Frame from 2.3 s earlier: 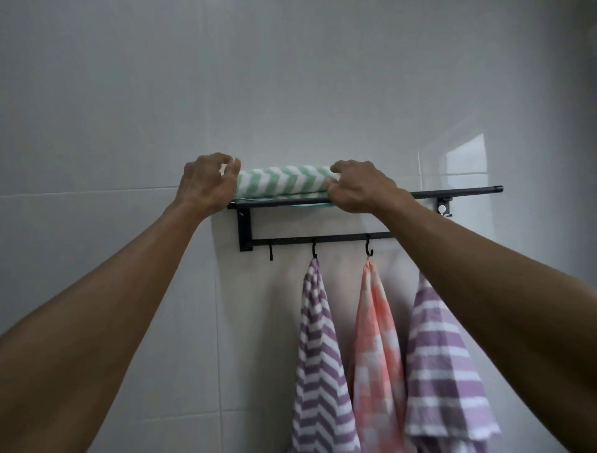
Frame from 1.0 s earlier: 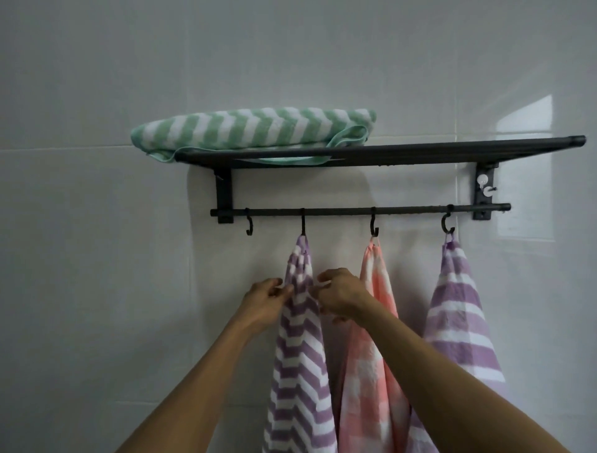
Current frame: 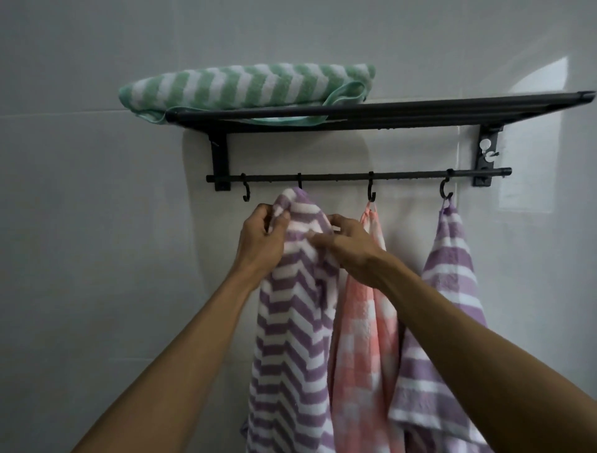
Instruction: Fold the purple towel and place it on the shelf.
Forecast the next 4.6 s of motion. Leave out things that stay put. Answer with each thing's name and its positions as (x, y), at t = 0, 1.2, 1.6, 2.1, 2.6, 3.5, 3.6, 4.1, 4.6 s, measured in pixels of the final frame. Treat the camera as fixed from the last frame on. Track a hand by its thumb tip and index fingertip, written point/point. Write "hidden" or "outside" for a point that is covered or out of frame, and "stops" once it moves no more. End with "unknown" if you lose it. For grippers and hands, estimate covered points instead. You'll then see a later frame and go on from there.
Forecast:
purple and white chevron towel: (292, 332) outside outside outside outside outside outside outside outside
left hand: (285, 208)/(288, 216) (278, 302)/(275, 311) (237, 396)/(237, 393) outside/(397, 437) outside (429, 451)/(410, 448) outside/(420, 441) outside outside
right hand: (309, 236)/(312, 229) outside outside outside (577, 376)/(539, 358) outside outside/(499, 448) outside outside

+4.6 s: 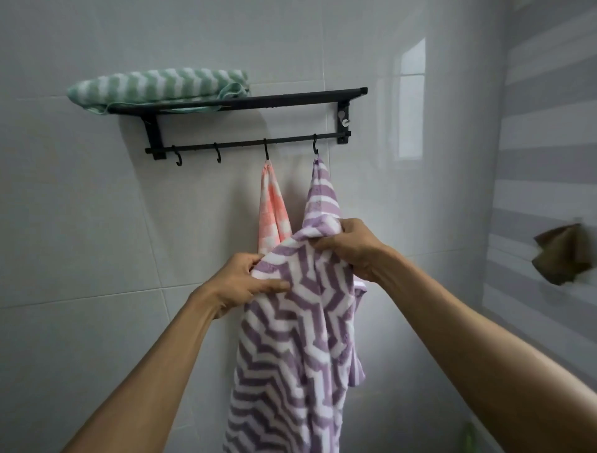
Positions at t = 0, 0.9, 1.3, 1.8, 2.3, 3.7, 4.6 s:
purple and white chevron towel: (295, 341) (312, 359) (304, 349) (282, 368) (287, 365) (293, 365) (281, 368)
left hand: (288, 288)/(286, 271) (290, 266)/(286, 265) (271, 278)/(257, 280) (283, 274)/(270, 272) (272, 265)/(271, 265) (255, 254)/(265, 261) (237, 264)/(248, 266)
right hand: (314, 247)/(309, 241) (294, 278)/(289, 246) (336, 224)/(331, 231) (307, 253)/(299, 258) (280, 287)/(272, 263) (280, 263)/(269, 252) (238, 268)/(254, 266)

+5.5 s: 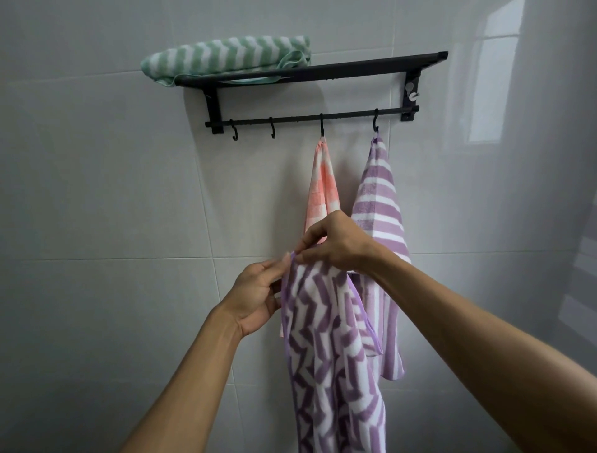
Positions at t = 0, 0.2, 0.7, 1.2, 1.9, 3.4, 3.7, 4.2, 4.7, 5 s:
purple and white chevron towel: (333, 355) (329, 351) (281, 344) (293, 325) (286, 337) (328, 373) (321, 352) (309, 359) (317, 406) (322, 402)
left hand: (292, 256)/(306, 261) (290, 260)/(298, 255) (206, 242)/(213, 243) (196, 213)/(199, 220) (190, 222)/(187, 226) (242, 280)/(242, 292) (257, 314)/(257, 317) (224, 244)/(238, 259) (238, 312)/(240, 323) (245, 322)/(244, 330)
right hand: (297, 257)/(297, 252) (290, 254)/(303, 246) (351, 314)/(367, 292) (380, 204)/(376, 197) (359, 216)/(369, 219) (399, 256)/(405, 277) (389, 321)/(383, 316) (401, 233)/(385, 247) (380, 312)/(372, 312) (377, 315)/(372, 308)

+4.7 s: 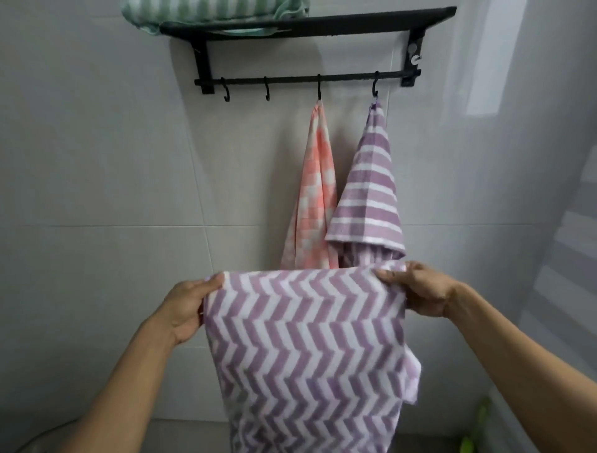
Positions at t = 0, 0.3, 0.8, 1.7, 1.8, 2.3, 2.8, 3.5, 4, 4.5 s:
purple and white chevron towel: (310, 360) (314, 356) (308, 342) (313, 344) (307, 336) (302, 341) (303, 340) (302, 330) (303, 340) (299, 310)
left hand: (233, 274)/(235, 285) (240, 283)/(239, 292) (233, 272)/(242, 274) (235, 255)/(232, 256) (227, 246)/(233, 250) (228, 249)/(222, 254) (218, 232)/(205, 233) (227, 243)/(217, 229) (220, 259)/(216, 246) (216, 217)/(209, 207)
right hand: (373, 274)/(364, 275) (369, 277)/(364, 272) (375, 265)/(367, 265) (378, 265)/(367, 264) (383, 251)/(370, 251) (374, 245)/(373, 249) (381, 220)/(385, 223) (379, 227)/(380, 219) (384, 243)/(383, 234) (388, 203)/(389, 194)

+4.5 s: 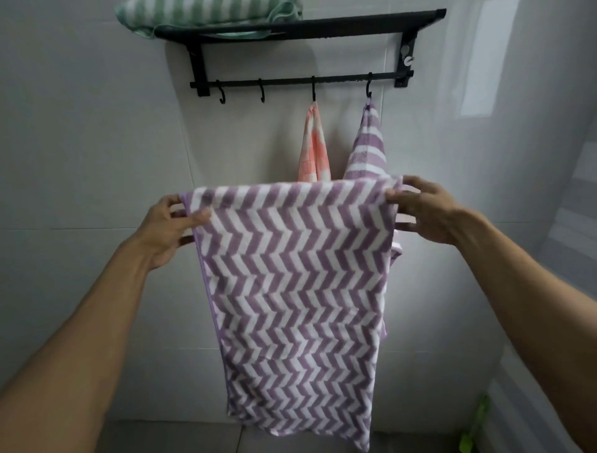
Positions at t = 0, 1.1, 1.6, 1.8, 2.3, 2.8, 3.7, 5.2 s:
purple and white chevron towel: (296, 308) (299, 344) (283, 322) (284, 305) (280, 307) (282, 307) (285, 305) (286, 230)
left hand: (212, 217)/(205, 209) (221, 268)/(227, 272) (222, 260)/(217, 263) (215, 244)/(215, 249) (211, 243)/(206, 245) (205, 252)/(189, 244) (206, 259)/(204, 267) (173, 145)/(186, 155)
right hand: (382, 203)/(383, 194) (364, 263)/(356, 271) (354, 251)/(357, 255) (355, 229)/(364, 225) (353, 228)/(363, 223) (357, 236)/(362, 222) (348, 246)/(353, 250) (382, 197)/(384, 187)

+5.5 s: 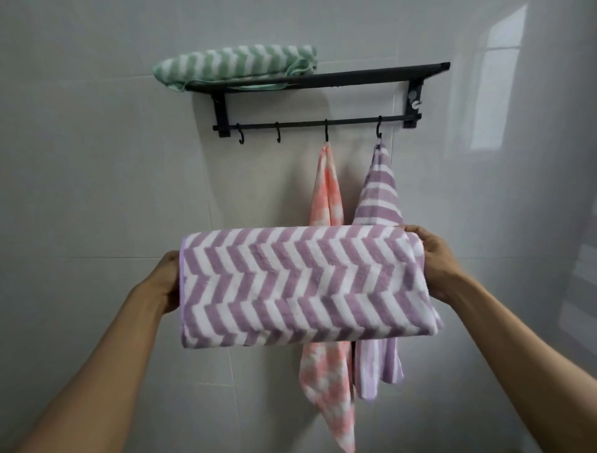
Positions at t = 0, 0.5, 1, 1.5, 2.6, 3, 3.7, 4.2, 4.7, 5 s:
purple and white chevron towel: (306, 286) (307, 346) (323, 333) (300, 325) (352, 275) (453, 280) (443, 70) (419, 25) (406, 30) (392, 46)
left hand: (201, 260)/(210, 264) (214, 319)/(231, 329) (247, 305)/(246, 317) (233, 278)/(233, 294) (269, 244)/(257, 268) (317, 230)/(304, 215) (336, 30)/(339, 39) outside/(326, 14) (337, 13)/(328, 25) (325, 36)/(319, 44)
right hand: (392, 249)/(391, 240) (386, 309)/(382, 315) (413, 301)/(398, 298) (373, 336)/(371, 327) (455, 271)/(469, 259) (564, 276)/(538, 255) (573, 34)/(546, 28) outside (495, 10)/(482, 16) (474, 31)/(463, 35)

